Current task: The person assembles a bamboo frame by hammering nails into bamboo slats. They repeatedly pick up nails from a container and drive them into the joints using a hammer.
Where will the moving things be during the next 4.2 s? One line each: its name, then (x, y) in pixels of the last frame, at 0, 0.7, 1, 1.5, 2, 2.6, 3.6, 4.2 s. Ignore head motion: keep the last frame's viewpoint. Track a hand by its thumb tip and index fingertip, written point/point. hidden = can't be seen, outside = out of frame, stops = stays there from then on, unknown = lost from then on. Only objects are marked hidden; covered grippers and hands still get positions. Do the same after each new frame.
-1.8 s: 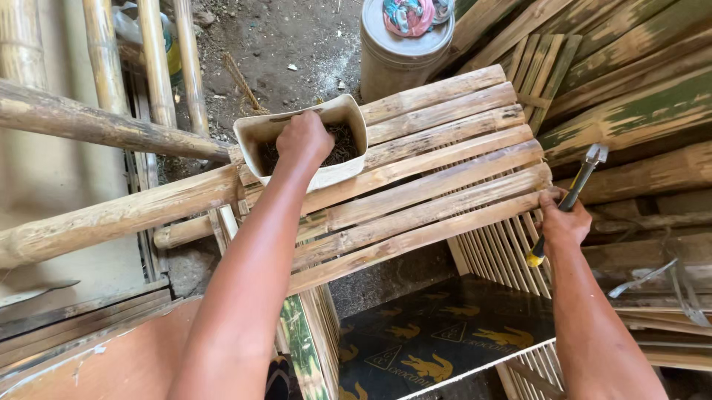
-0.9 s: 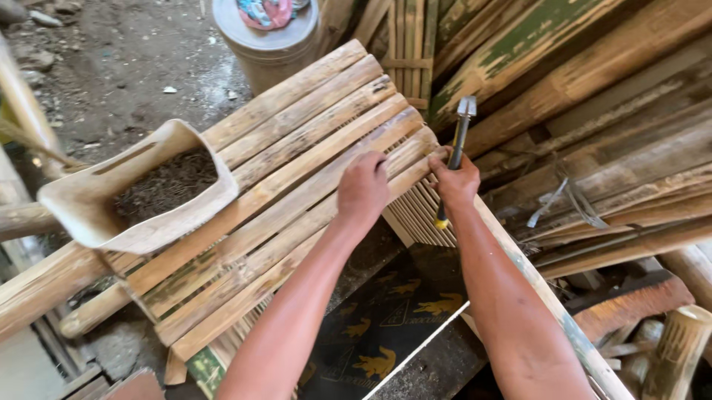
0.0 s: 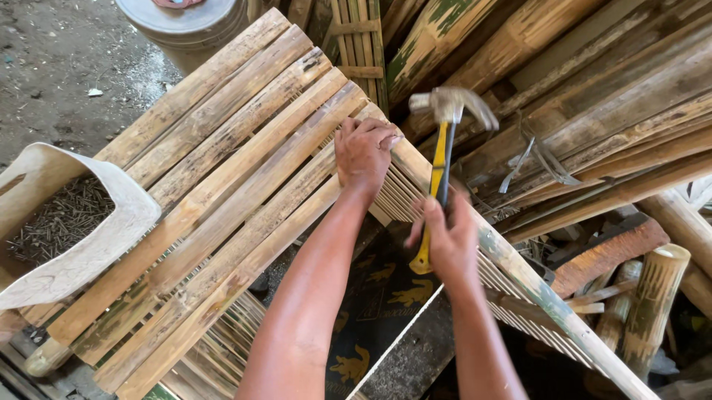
claw hammer with yellow and black handle: (439, 172) (423, 190) (424, 188) (419, 167) (416, 177) (348, 222) (252, 365) (251, 369)
small metal nail: hidden hidden hidden hidden hidden hidden (167, 325) (201, 323)
left hand: (390, 138)/(395, 135) (382, 135)/(385, 119) (371, 162)/(365, 133) (369, 163)/(365, 135) (374, 159)/(371, 132) (220, 174)/(214, 157) (172, 326)/(176, 325) (199, 323)/(200, 321)
right hand: (431, 202)/(432, 192) (419, 207)/(427, 219) (420, 206)/(428, 216) (413, 185)/(420, 198) (411, 192)/(419, 201) (343, 251)/(345, 267) (256, 397)/(277, 399) outside

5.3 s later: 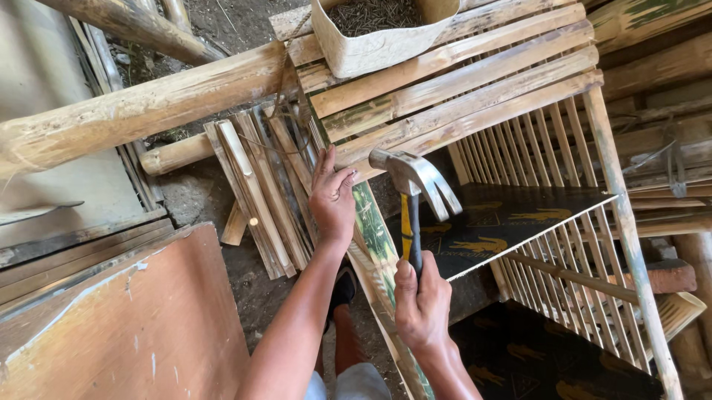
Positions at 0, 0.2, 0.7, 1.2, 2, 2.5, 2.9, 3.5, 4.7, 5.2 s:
claw hammer with yellow and black handle: (412, 236) (389, 221) (400, 217) (404, 220) (399, 216) (397, 221) (332, 236) (327, 224) (578, 124) (607, 106)
long pale bamboo slat: hidden hidden hidden hidden hidden hidden (253, 193) (249, 190) (397, 179) (459, 154)
left hand: (353, 172)/(357, 171) (351, 171)/(357, 165) (353, 175)/(357, 170) (360, 192)/(342, 174) (362, 191)/(344, 173) (360, 190)/(346, 174) (290, 229)/(289, 224) (267, 195)/(262, 198) (408, 190)/(411, 150) (373, 209)/(369, 182)
right hand: (403, 258)/(404, 270) (391, 244)/(396, 255) (397, 241)/(404, 252) (405, 245)/(409, 260) (398, 239)/(406, 247) (398, 247)/(406, 257) (316, 253)/(321, 257) (311, 239)/(316, 239) (541, 116)/(572, 96) (580, 101)/(589, 93)

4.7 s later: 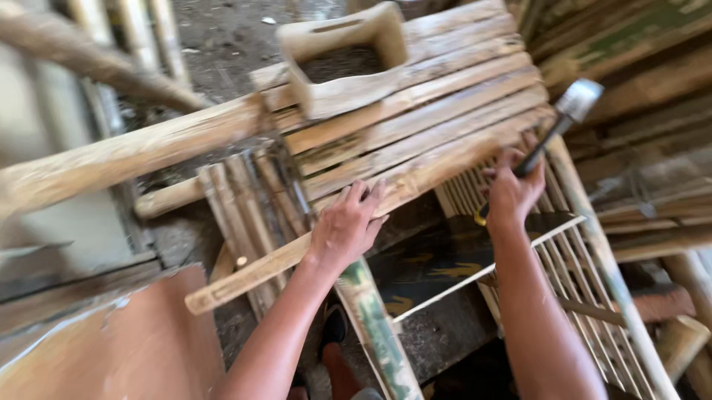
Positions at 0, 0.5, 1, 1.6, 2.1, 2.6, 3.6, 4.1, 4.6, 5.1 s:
claw hammer with yellow and black handle: (536, 152) (568, 138) (557, 142) (553, 141) (547, 139) (545, 140) (548, 137) (543, 139) (545, 138) (559, 176)
long pale bamboo slat: (373, 209) (440, 181) (430, 194) (427, 190) (436, 183) (436, 181) (449, 174) stops
small metal nail: hidden hidden hidden hidden (378, 89) (458, 107) (519, 131) (524, 131) (540, 128) (535, 132)
left hand: (385, 220)/(384, 182) (355, 242)/(351, 215) (357, 131)/(356, 122) (317, 69)/(319, 68) (386, 82)/(385, 86) (460, 111)/(464, 107) (523, 129)/(525, 125) (527, 126)/(519, 134) (543, 121)/(539, 118) (540, 126)/(534, 122)
right hand: (502, 147)/(528, 129) (543, 134)/(550, 127) (534, 135)/(542, 133) (531, 136)/(541, 135) (526, 132)/(537, 133) (525, 134)/(532, 136) (527, 130)/(535, 131) (525, 132)/(531, 134) (524, 133)/(530, 135) (547, 186)/(556, 173)

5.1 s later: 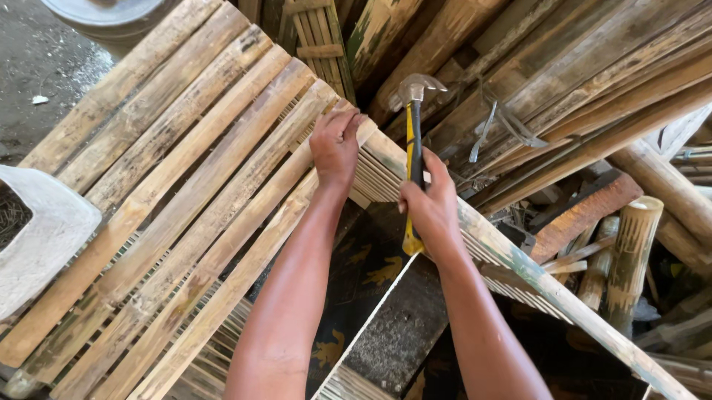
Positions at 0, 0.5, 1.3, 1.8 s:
claw hammer with yellow and black handle: (414, 161) (408, 189) (407, 170) (397, 173)
left hand: (365, 112)/(359, 108) (358, 121)/(361, 112) (368, 127)/(366, 124) (354, 131)/(354, 110)
right hand: (403, 184)/(413, 155) (403, 211)/(416, 178) (404, 195)/(407, 192) (404, 195)/(406, 182)

